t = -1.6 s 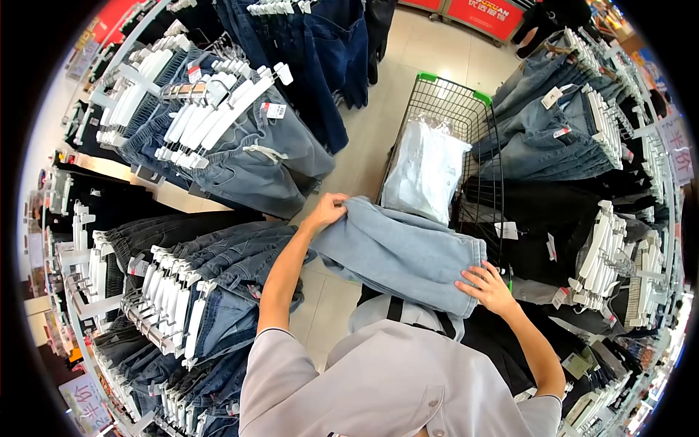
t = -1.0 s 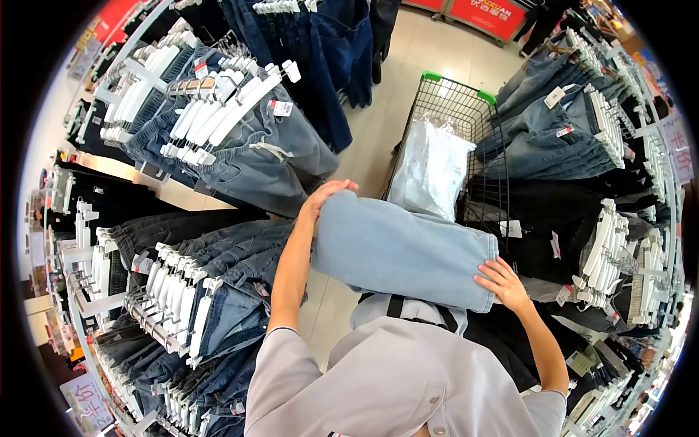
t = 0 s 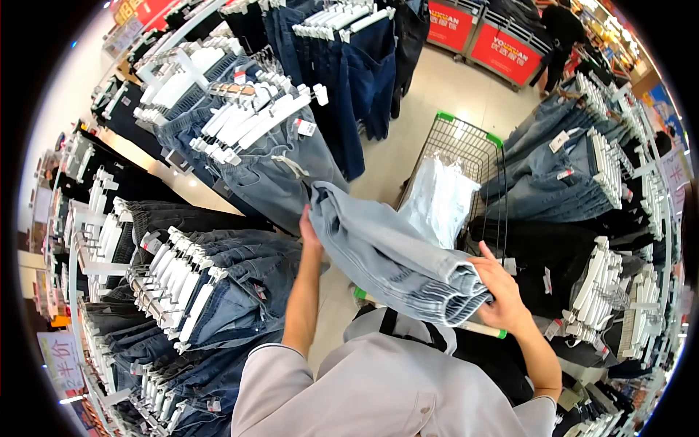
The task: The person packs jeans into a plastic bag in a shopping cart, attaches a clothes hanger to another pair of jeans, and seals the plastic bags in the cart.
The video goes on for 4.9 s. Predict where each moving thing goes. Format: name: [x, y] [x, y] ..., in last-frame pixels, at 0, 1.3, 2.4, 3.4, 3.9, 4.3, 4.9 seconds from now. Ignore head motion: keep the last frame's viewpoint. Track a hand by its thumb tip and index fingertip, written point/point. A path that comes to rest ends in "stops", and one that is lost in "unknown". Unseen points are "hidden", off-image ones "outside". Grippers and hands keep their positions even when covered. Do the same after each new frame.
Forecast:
light blue jeans: [391, 257] [377, 252] [438, 289] [489, 298] [490, 294] [492, 283] [484, 265]
white and clear plastic bag: [441, 200] [441, 200] [441, 200] [441, 200] [449, 182] [461, 187] [465, 195]
left hand: [309, 204]/[326, 193] [392, 267]/[394, 255] [438, 260]/[436, 258] [443, 225]/[453, 203] [447, 200]/[448, 200] [472, 195]/[472, 186] [485, 219]/[481, 217]
right hand: [467, 296]/[465, 269] [406, 307]/[393, 272] [466, 299]/[456, 286] [513, 313]/[508, 315] [512, 307]/[507, 309] [515, 296]/[507, 294] [509, 277]/[500, 277]

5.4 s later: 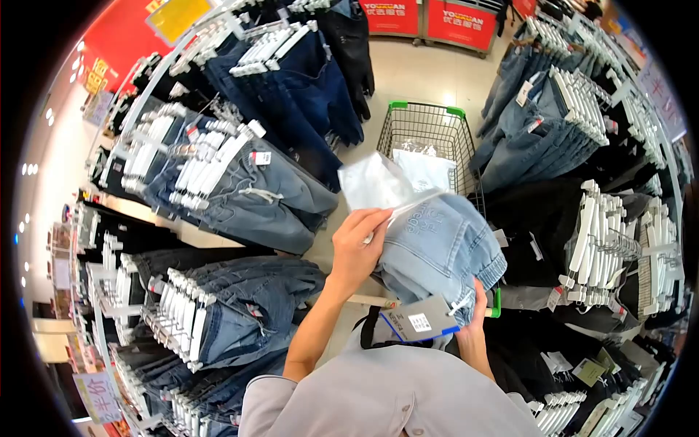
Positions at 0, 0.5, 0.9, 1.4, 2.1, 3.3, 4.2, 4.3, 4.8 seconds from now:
light blue jeans: [439, 253] [435, 272] [420, 284] [409, 299] [398, 288] [406, 222] [404, 216] [406, 216] [406, 209]
white and clear plastic bag: [378, 188] [402, 166] [386, 209] [374, 217] [357, 215] [354, 168] [386, 173] [385, 176] [398, 187]
left hand: [387, 221]/[391, 210] [344, 262]/[343, 257] [359, 278]/[359, 277] [356, 283]/[354, 278] [349, 271]/[361, 255] [412, 247]/[413, 243] [335, 252]/[331, 257] [344, 261]/[338, 265] [377, 263]/[370, 265]
right hand: [472, 279]/[457, 271] [460, 304]/[450, 290] [441, 307]/[431, 299] [416, 316]/[422, 305] [402, 309]/[410, 298] [400, 259]/[401, 249] [412, 240]/[404, 229] [415, 238]/[408, 228] [418, 230]/[411, 221]

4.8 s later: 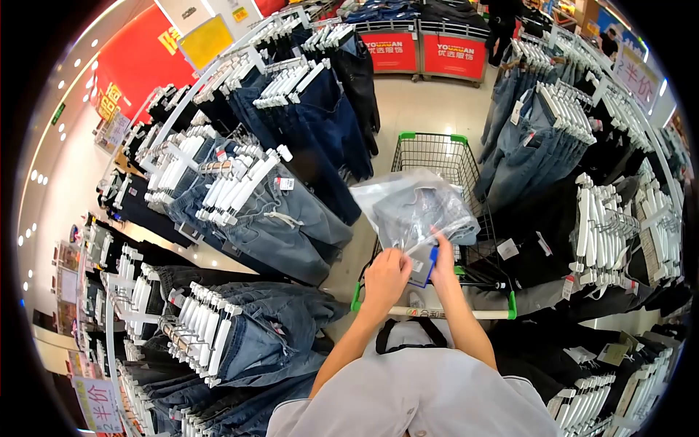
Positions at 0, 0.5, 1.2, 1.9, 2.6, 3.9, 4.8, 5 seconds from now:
light blue jeans: [426, 215] [426, 226] [424, 226] [440, 263] [429, 256] hidden hidden hidden
white and clear plastic bag: [413, 208] [426, 228] [422, 234] [440, 265] [421, 265] [421, 279] [381, 262] [388, 257]
left hand: [406, 259]/[400, 262] [428, 275]/[426, 268] [399, 271]/[394, 257] [400, 266]/[399, 262] [362, 261]/[362, 253] [395, 261]/[397, 250] [329, 270]/[329, 259] [311, 271]/[312, 262]
right hand: [438, 232]/[431, 228] [431, 217]/[414, 214] [417, 217]/[403, 218] [451, 277]/[459, 281] [476, 273]/[478, 269] [412, 269]/[401, 247] [455, 220]/[448, 210] [492, 201]/[488, 193]

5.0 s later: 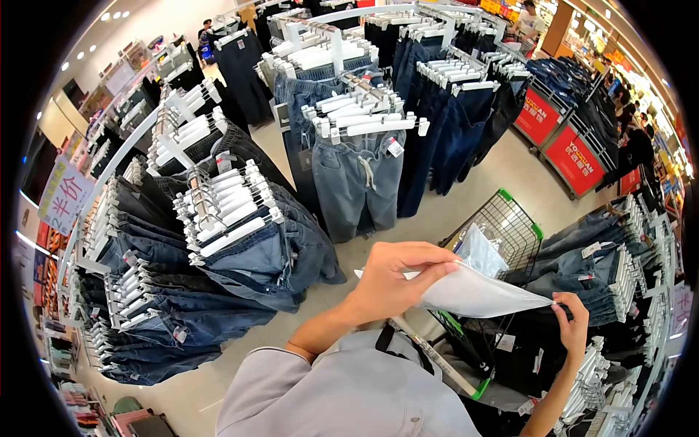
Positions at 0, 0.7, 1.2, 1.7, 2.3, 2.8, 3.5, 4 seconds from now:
light blue jeans: hidden [491, 296] [485, 295] [506, 290] [466, 273] [466, 267] [452, 275] [452, 275]
white and clear plastic bag: [475, 292] [490, 302] [489, 305] [509, 284] [465, 273] [465, 266] [453, 273] [453, 273]
left hand: [450, 267]/[456, 260] [469, 313]/[483, 288] [440, 320]/[446, 289] [473, 281]/[471, 285] [445, 289]/[440, 285] [434, 307]/[433, 292] [428, 307]/[430, 293] [427, 307]/[429, 293]
right hand: [556, 308]/[559, 301] [517, 314]/[515, 300] [540, 292]/[537, 284] [542, 248]/[545, 251] [482, 262]/[485, 261] [466, 260]/[471, 246] [450, 278]/[463, 258] [450, 277]/[462, 257]

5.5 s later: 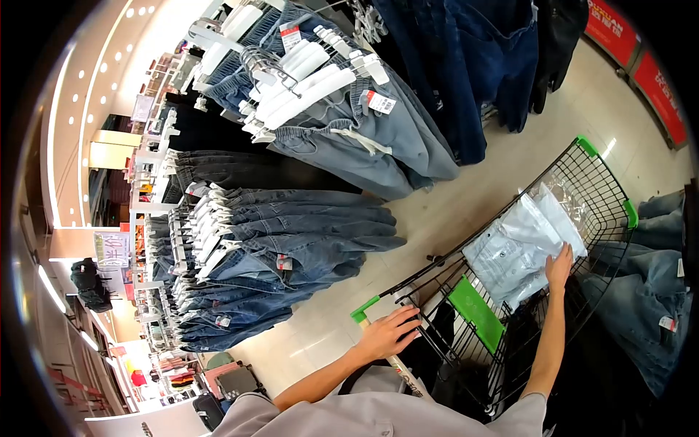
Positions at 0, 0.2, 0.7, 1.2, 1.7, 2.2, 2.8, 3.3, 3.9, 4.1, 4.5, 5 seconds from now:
light blue jeans: [509, 260] [508, 261] [508, 262] [480, 282] hidden hidden hidden hidden hidden hidden hidden hidden
white and clear plastic bag: [513, 251] [513, 254] [513, 254] [488, 274] [429, 340] [433, 364] [458, 361] [447, 345] [455, 349] [462, 355] [458, 358] [462, 365]
left hand: [416, 333]/[419, 323] [414, 333]/[418, 323] [410, 338]/[416, 326] [391, 353]/[403, 338] [396, 384]/[409, 379] [382, 412]/[391, 405] [395, 396]/[399, 392] [398, 412]/[415, 406] [427, 435]/[434, 433] [423, 419]/[429, 417] [386, 361]/[391, 355] [414, 397]/[422, 391]
right hand: [553, 255]/[565, 241] [549, 245]/[557, 229] [547, 241]/[550, 241] [497, 310]/[499, 303] [408, 393]/[409, 395] [399, 423]/[405, 421] [459, 426]/[464, 424] [445, 429]/[448, 429] [439, 435]/[443, 433] outside outside outside

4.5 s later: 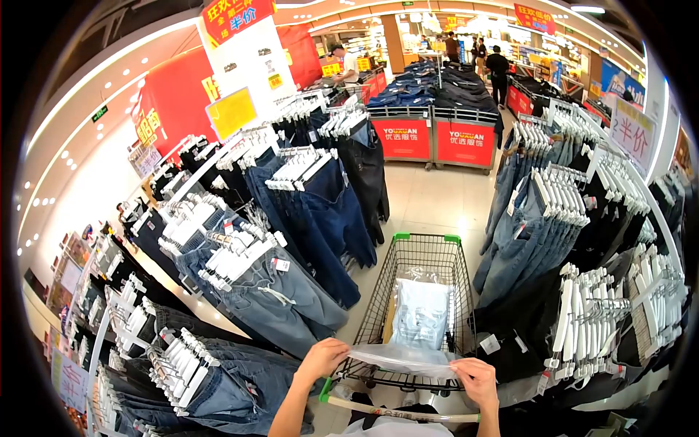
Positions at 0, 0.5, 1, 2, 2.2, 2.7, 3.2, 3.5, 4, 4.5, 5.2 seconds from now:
light blue jeans: hidden hidden hidden [406, 369] [409, 374] [413, 373] [415, 373] [421, 367] [430, 358] [440, 348] [460, 353]
white and clear plastic bag: [402, 359] [406, 362] [421, 365] [415, 370] [417, 376] [419, 376] [421, 375] [425, 369] [428, 368] [434, 343] [436, 346]
left hand: [348, 354]/[348, 349] [381, 365]/[383, 361] [390, 371]/[388, 367] [405, 348]/[404, 345] [412, 349]/[412, 345] [426, 354]/[428, 349] [425, 345]/[425, 343] [429, 345]/[429, 342] [433, 351]/[431, 349] [347, 296]/[345, 294] [381, 308]/[381, 314]
right hand: [455, 369]/[454, 364] [442, 371]/[441, 366] [463, 367]/[460, 363] [424, 393]/[422, 390] [421, 404]/[421, 403] [409, 388]/[399, 364] [415, 373]/[414, 346] [414, 372]/[416, 348] [411, 362]/[412, 348] [439, 340]/[441, 328] [496, 364]/[508, 343]

